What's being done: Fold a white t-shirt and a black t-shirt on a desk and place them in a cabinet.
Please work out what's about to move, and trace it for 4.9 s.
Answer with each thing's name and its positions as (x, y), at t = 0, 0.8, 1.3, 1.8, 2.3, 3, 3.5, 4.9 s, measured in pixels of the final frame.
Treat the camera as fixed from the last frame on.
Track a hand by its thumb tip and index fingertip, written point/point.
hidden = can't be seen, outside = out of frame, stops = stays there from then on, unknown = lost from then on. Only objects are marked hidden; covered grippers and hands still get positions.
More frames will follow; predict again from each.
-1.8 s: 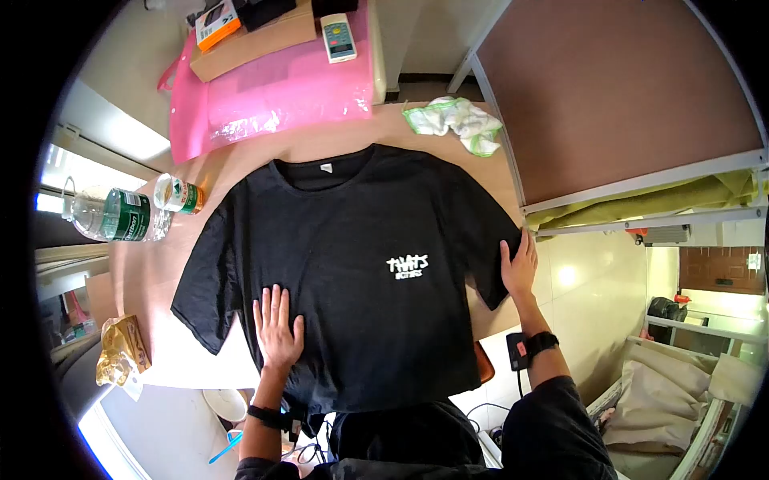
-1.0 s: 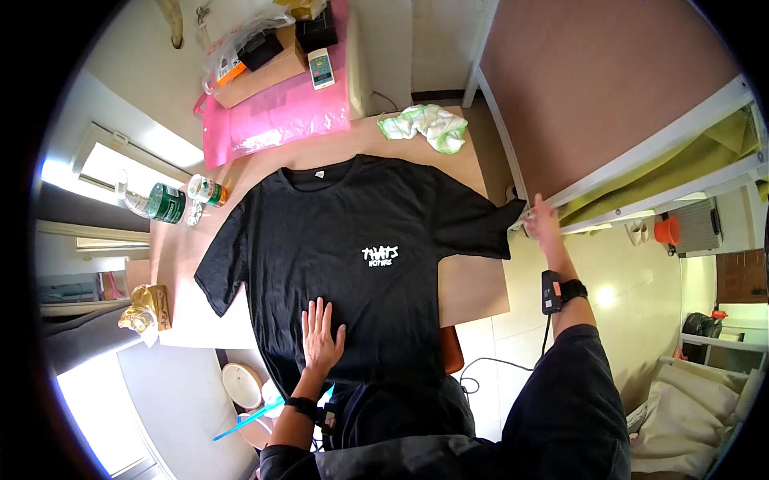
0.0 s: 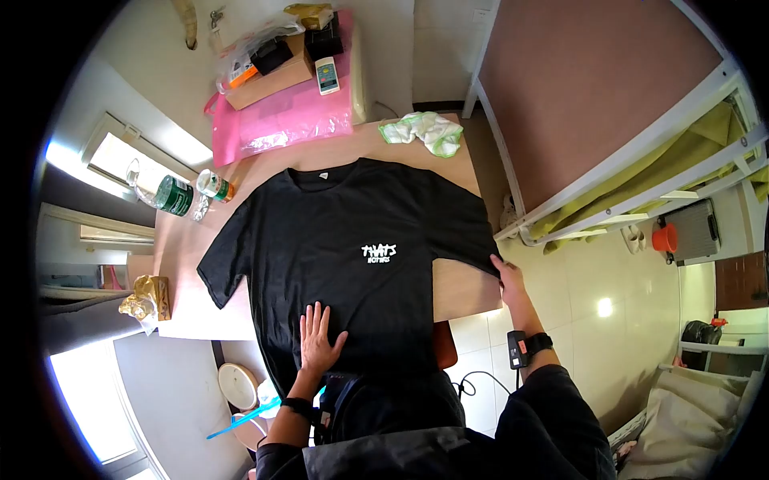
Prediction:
black t-shirt: (342, 270) (332, 266) (327, 267) (330, 268) (327, 268) (333, 265) stops
left hand: (344, 331)/(326, 305) (341, 327)/(326, 303) (277, 303)/(265, 295) (208, 281)/(216, 281) (196, 265)/(204, 268) (188, 255)/(192, 255) (196, 253)/(196, 256) (194, 249)/(197, 247)
right hand: (489, 254)/(495, 262) (358, 253)/(366, 224) (375, 256)/(382, 227) (373, 267)/(378, 239) stops

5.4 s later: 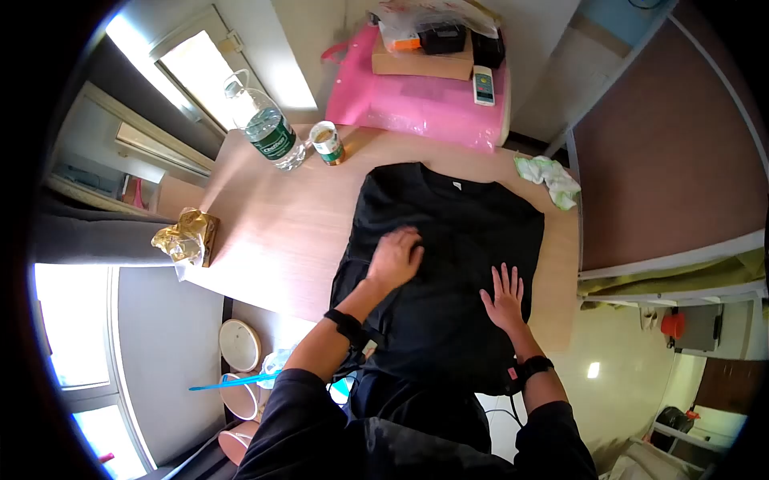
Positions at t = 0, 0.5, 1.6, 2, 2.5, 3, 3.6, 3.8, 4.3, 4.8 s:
left hand: (422, 249)/(418, 234) (379, 206)/(378, 188) (415, 233)/(407, 204) (419, 263)/(411, 262) (410, 276)/(405, 274) (405, 271)/(402, 269) (375, 249)/(363, 226) (388, 218)/(378, 195) (382, 191)/(370, 168) (323, 312)/(317, 303)
right hand: (483, 288)/(495, 264) (496, 274)/(509, 255) (484, 229)/(497, 209) (448, 221)/(442, 212) (449, 218)/(448, 211) (458, 226)/(450, 219) (409, 246)/(416, 217) (443, 239)/(455, 213) (486, 227)/(500, 209) (530, 353)/(541, 350)

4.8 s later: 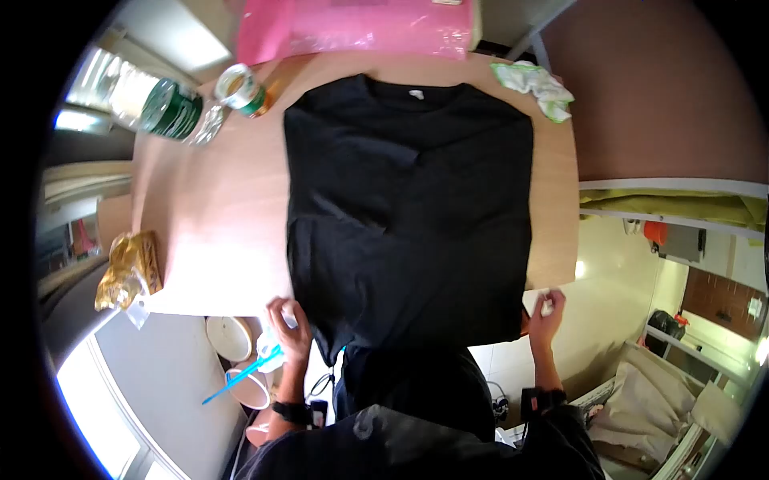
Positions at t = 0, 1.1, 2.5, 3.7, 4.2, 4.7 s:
black t-shirt: (408, 216) (408, 236) (427, 278) (433, 241) (438, 211) (474, 222)
left hand: (295, 303)/(285, 295) (322, 374)/(321, 372) (328, 400)/(332, 398) (362, 254)/(353, 228) (408, 198)/(396, 164) (403, 181)/(397, 166)
right hand: (540, 294)/(551, 288) (523, 342)/(514, 348) (537, 364)/(540, 361) (530, 277)/(539, 261) (505, 190)/(522, 166) (535, 181)/(547, 159)

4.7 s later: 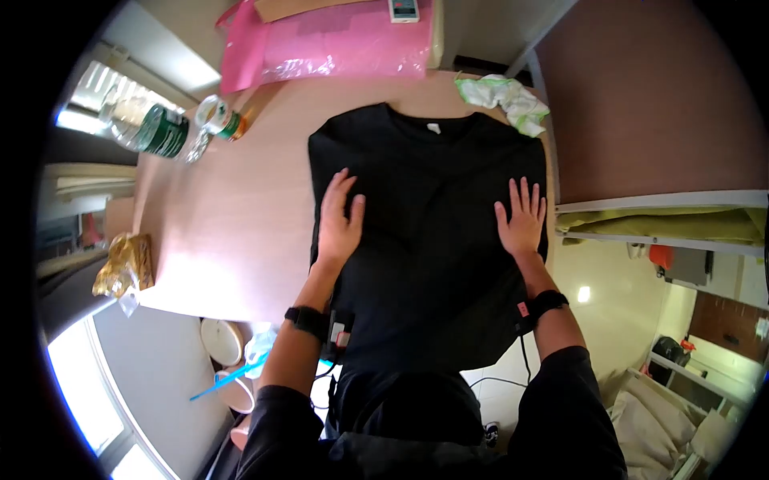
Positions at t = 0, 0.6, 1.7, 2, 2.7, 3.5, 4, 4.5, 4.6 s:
black t-shirt: (427, 240) (424, 235) (436, 254) (433, 254) (431, 248) (413, 243) (411, 238) (420, 237) (418, 233)
left hand: (348, 196)/(344, 182) (332, 360)/(333, 355) (316, 367)/(326, 364) (325, 358)/(328, 356) (303, 304)/(305, 300) (296, 262)/(304, 264) (303, 237)/(299, 232) (311, 234)/(304, 225) (317, 227)/(309, 214)
right hand: (504, 199)/(519, 175) (440, 329)/(441, 305) (519, 368)/(516, 353) (517, 357)/(521, 356) (520, 347)/(524, 345) (402, 254)/(406, 216) (407, 258)/(410, 224) (408, 258)/(410, 226) (416, 249)/(419, 220)

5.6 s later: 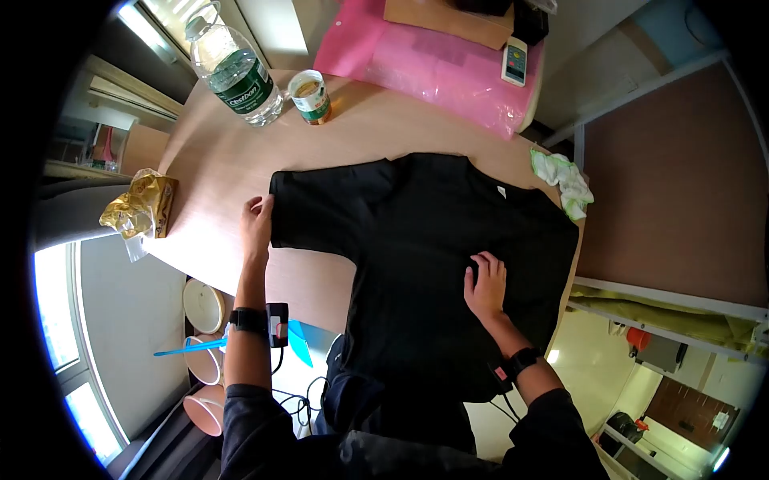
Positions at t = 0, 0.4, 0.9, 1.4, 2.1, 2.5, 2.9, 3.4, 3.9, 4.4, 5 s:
black t-shirt: (451, 276) (437, 271) (435, 267) (429, 269) (428, 270) (429, 268) (433, 270) (433, 270) (433, 270) (433, 270) (445, 275)
left hand: (268, 194)/(261, 195) (275, 167)/(267, 168) (252, 180)/(259, 184) (347, 151)/(346, 148) (379, 156)/(377, 154) (373, 147)/(370, 147) (358, 190)/(355, 161) (336, 221)/(323, 192) (340, 203)/(328, 175) (289, 226)/(278, 200) (276, 229)/(280, 228)
right hand: (471, 266)/(476, 253) (451, 163)/(473, 144) (468, 152)/(482, 148) (395, 152)/(398, 145) (392, 146)/(394, 144) (404, 144)/(406, 142) (387, 169)/(394, 143) (384, 197)/(394, 167) (382, 216)/(392, 187) (382, 223)/(392, 190) (424, 333)/(436, 307)

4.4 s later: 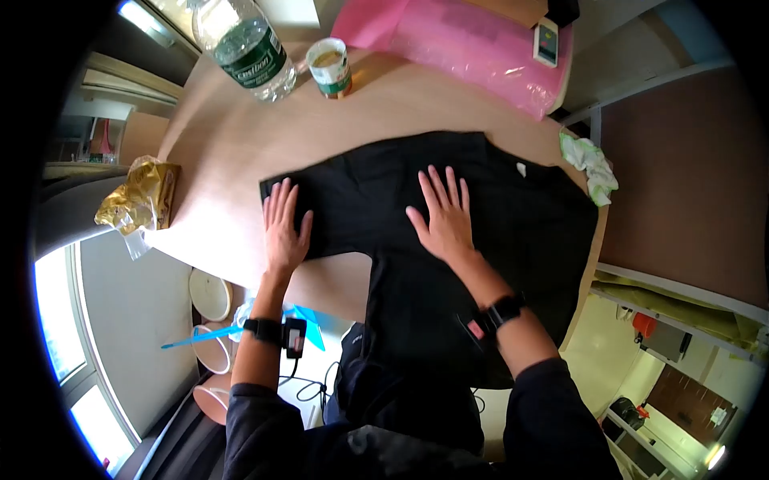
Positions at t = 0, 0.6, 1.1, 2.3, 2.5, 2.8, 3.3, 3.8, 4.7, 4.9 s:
black t-shirt: (457, 258) (472, 260) (485, 270) (481, 255) (479, 255) (479, 259) (480, 267) (486, 266) (445, 246) (450, 245)
left hand: (308, 210)/(295, 182) (293, 214)/(297, 212) (430, 247)/(425, 211) (383, 249)/(399, 249) (378, 244)/(392, 239) (398, 257)/(405, 248) (388, 271)/(395, 272) (395, 245)/(389, 234) (356, 257)/(350, 241) (360, 261)/(360, 238)
right hand: (412, 206)/(424, 170) (454, 322)/(468, 295) (458, 317)/(470, 292) (400, 147)/(403, 146) (396, 145)/(403, 138) (439, 196)/(452, 194) (477, 243)/(492, 212) (500, 247)/(510, 224) (402, 129)/(405, 122) (416, 150)/(409, 138)

